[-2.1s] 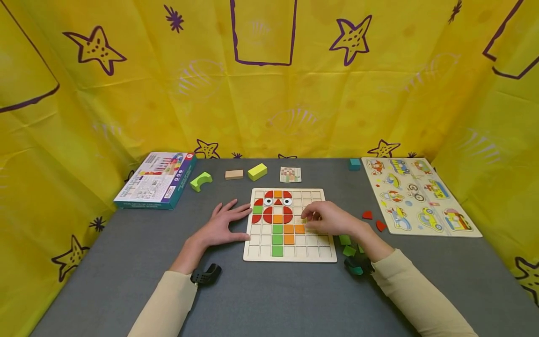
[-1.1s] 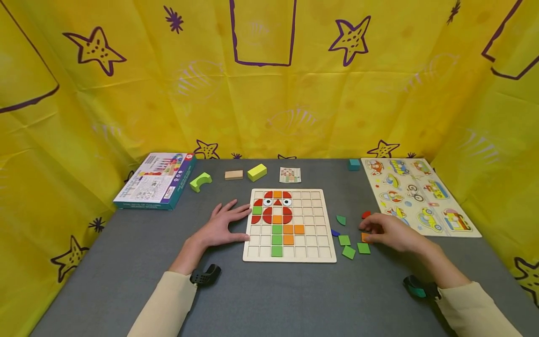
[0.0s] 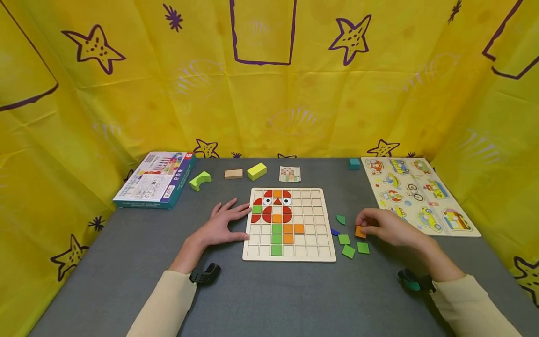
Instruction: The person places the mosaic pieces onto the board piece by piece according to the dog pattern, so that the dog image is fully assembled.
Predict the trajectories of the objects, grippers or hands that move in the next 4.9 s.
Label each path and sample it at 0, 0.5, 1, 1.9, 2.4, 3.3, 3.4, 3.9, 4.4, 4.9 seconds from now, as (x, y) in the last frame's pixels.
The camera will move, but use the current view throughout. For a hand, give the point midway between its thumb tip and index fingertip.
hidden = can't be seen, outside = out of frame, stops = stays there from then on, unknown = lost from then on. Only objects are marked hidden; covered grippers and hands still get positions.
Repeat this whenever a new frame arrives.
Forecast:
orange square tile: (360, 231) (320, 230) (299, 236) stops
teal quarter-circle tile: (341, 219) (341, 219) (341, 219) hidden hidden (338, 219) (337, 219) (334, 218) (332, 220) (321, 223)
right hand: (357, 231) (316, 229) (295, 235) (306, 231) (330, 218) (337, 221) (336, 221) (333, 217) (330, 218) (317, 225)

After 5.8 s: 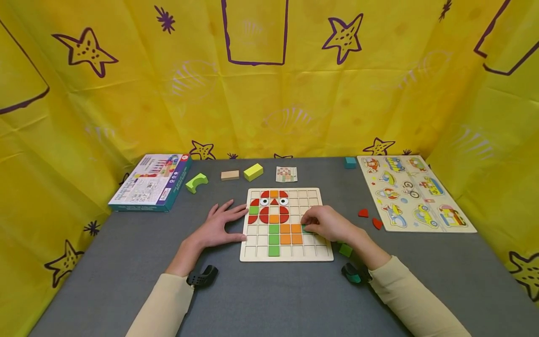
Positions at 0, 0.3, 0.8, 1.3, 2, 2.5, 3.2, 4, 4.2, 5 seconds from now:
green square tile: (341, 239) (341, 239) (341, 239) (341, 237) (339, 236) (315, 238) (308, 238) stops
right hand: (301, 229) (307, 225) (329, 232) (337, 240) (335, 235) (311, 238) (305, 238) (336, 246) (338, 250) (331, 246)

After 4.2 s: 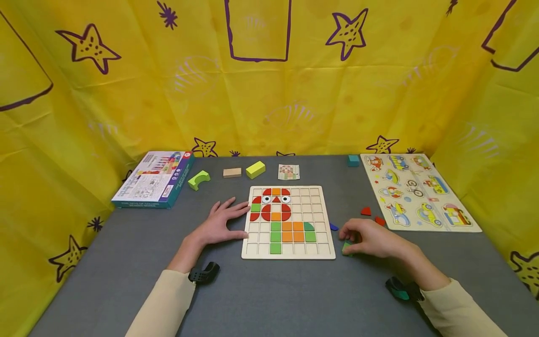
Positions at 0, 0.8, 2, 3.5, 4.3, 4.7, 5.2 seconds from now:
green square tile: (347, 247) (339, 243) (311, 248) stops
red quarter-circle tile: (365, 212) (365, 212) (365, 212) (364, 211) (339, 208) (314, 202) (299, 198)
right hand: (340, 249) (333, 244) (309, 246) (363, 214) (336, 209) (309, 204) (295, 197)

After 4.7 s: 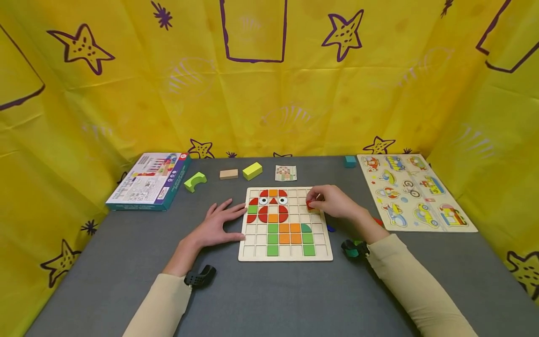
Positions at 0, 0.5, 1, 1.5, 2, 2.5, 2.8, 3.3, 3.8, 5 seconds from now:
green square tile: (358, 242) (358, 242) (358, 242) (358, 242) (358, 242) (360, 248) (361, 246) (337, 228) (305, 211) (294, 209)
red quarter-circle tile: (311, 203) (296, 199) stops
right hand: (306, 205) (292, 198) (287, 200) (293, 199) (326, 211) (351, 240) (355, 249) (333, 227) (300, 209) (306, 203)

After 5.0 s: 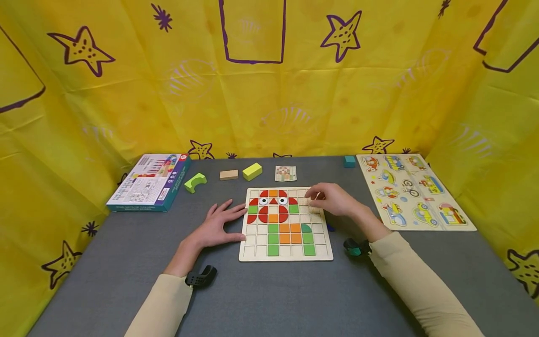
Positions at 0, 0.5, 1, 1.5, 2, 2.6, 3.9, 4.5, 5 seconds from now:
red quarter-circle tile: (376, 222) (376, 222) (377, 218) (369, 218) (336, 209) (300, 215) (294, 217) stops
right hand: (306, 203) (352, 209) (370, 221) (365, 223) (332, 213) (295, 215) (309, 218) (328, 229) (327, 233)

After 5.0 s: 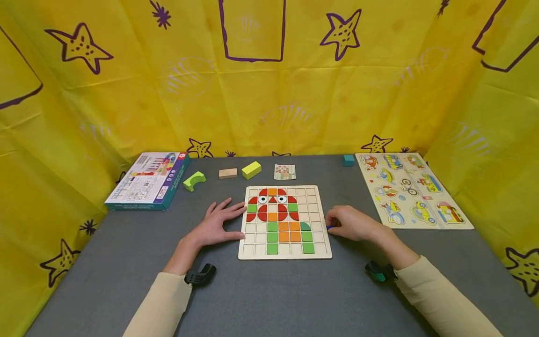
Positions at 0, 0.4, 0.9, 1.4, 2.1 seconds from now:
small dark blue tile: (329, 226) (329, 225) (317, 226) stops
right hand: (326, 231) (326, 230) (312, 231) stops

